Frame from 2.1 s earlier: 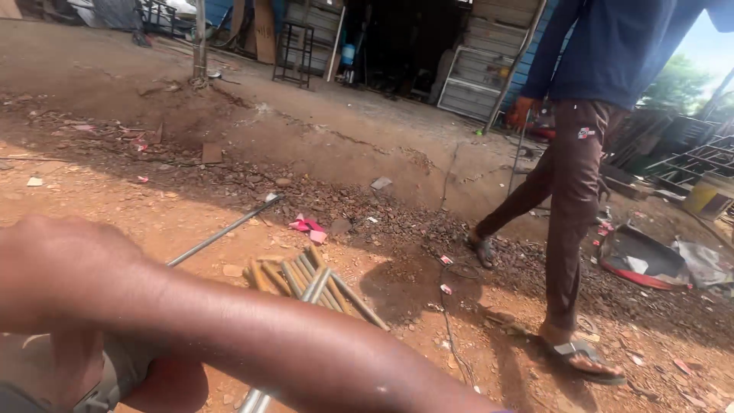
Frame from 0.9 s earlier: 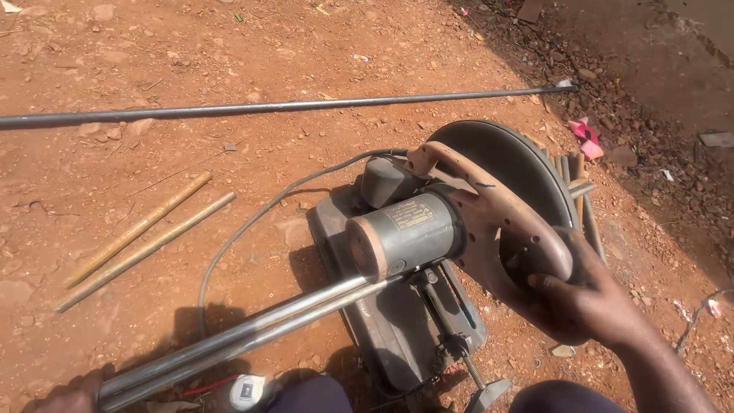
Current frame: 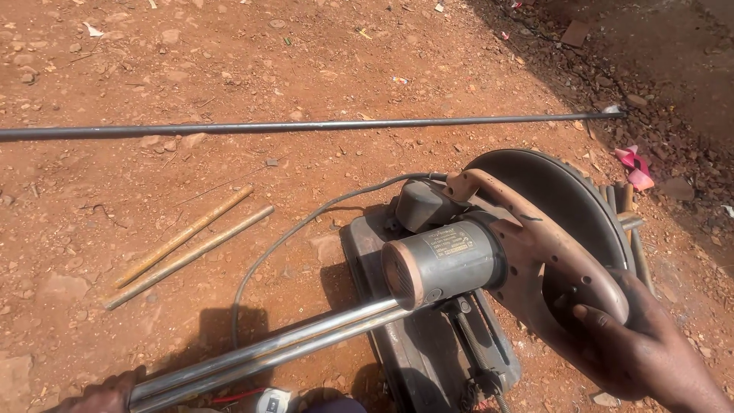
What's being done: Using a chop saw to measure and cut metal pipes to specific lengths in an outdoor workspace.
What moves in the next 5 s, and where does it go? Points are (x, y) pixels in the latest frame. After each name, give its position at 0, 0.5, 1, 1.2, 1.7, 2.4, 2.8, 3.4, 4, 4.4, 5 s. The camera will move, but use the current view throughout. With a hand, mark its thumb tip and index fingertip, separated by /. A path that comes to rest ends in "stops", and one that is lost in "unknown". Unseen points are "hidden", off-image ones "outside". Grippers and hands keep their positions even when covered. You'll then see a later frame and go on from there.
chop saw with brown handle: (505, 252) (508, 252) (503, 244) (502, 243) (497, 242) (496, 239) (498, 237) (503, 241) (498, 237) (493, 237) (491, 237)
pair of long steel pipes: (264, 354) (266, 358) (247, 352) (242, 350) (242, 351) (238, 348) stops
left hand: (146, 403)/(141, 367) (153, 409)/(144, 365) (135, 400)/(144, 358) (139, 392)/(143, 358) (142, 392)/(146, 362) (135, 388)/(143, 359) (135, 392)/(144, 357) (135, 390)/(140, 361) (139, 389)/(141, 355) (142, 393)/(141, 357) (141, 396)/(139, 362)
right hand: (584, 312)/(588, 281) (587, 310)/(591, 281) (585, 308)/(589, 281) (585, 310)/(586, 283) (576, 303)/(567, 290) (571, 301)/(562, 288) (576, 299)/(570, 289) (583, 305)/(568, 290) (580, 297)/(563, 288) (570, 298)/(562, 289) (567, 299)/(564, 296)

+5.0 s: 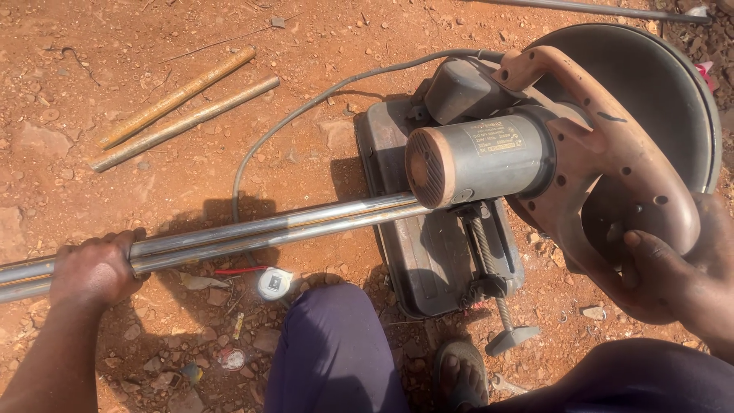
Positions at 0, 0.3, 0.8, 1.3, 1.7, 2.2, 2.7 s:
chop saw with brown handle: (550, 154) (550, 157) (550, 159) (548, 164) (544, 168) (544, 173) (542, 176)
right hand: (630, 239)/(624, 235) (633, 243)/(626, 240) (632, 252)/(621, 242) (624, 257)/(612, 244) (629, 263)/(648, 227) (624, 273)/(644, 230) (617, 279)/(640, 237)

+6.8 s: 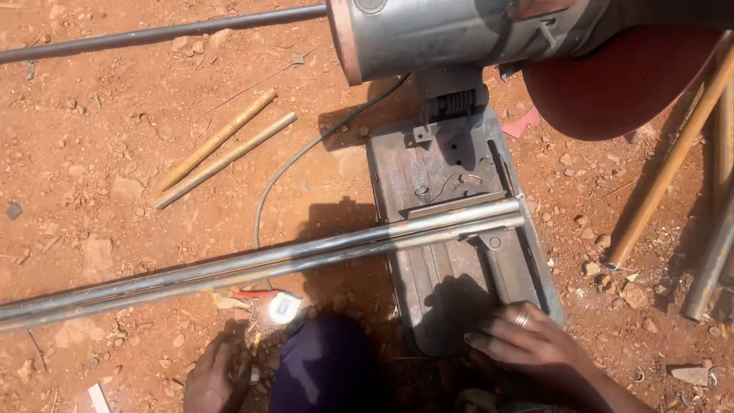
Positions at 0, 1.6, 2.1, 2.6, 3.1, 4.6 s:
white tape measure: (282, 309) (265, 306) (398, 304) (215, 282) (215, 287) (146, 298)
small white chalk stick: hidden (636, 286) (446, 300) hidden hidden (305, 259)
left hand: (244, 363)/(238, 344) (255, 307)/(258, 302) (414, 315)/(404, 270) (228, 284)/(226, 275) (225, 280)/(221, 274) (165, 288)/(166, 287)
right hand: (504, 375)/(490, 345) (629, 296)/(632, 280) (422, 316)/(421, 288) (543, 205)/(545, 211) (559, 211)/(554, 210) (307, 268)/(299, 252)

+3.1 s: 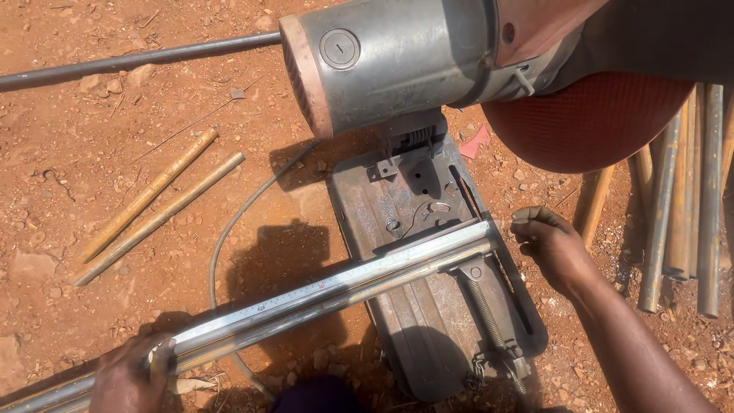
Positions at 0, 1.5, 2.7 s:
white tape measure: (158, 356) (64, 390) (55, 397)
small white chalk stick: hidden (271, 310) (170, 341)
left hand: (170, 345)/(165, 338) (90, 372)/(92, 369) (75, 380)/(81, 378)
right hand: (518, 227)/(513, 225) (273, 319)/(263, 302) (173, 347)/(177, 328)

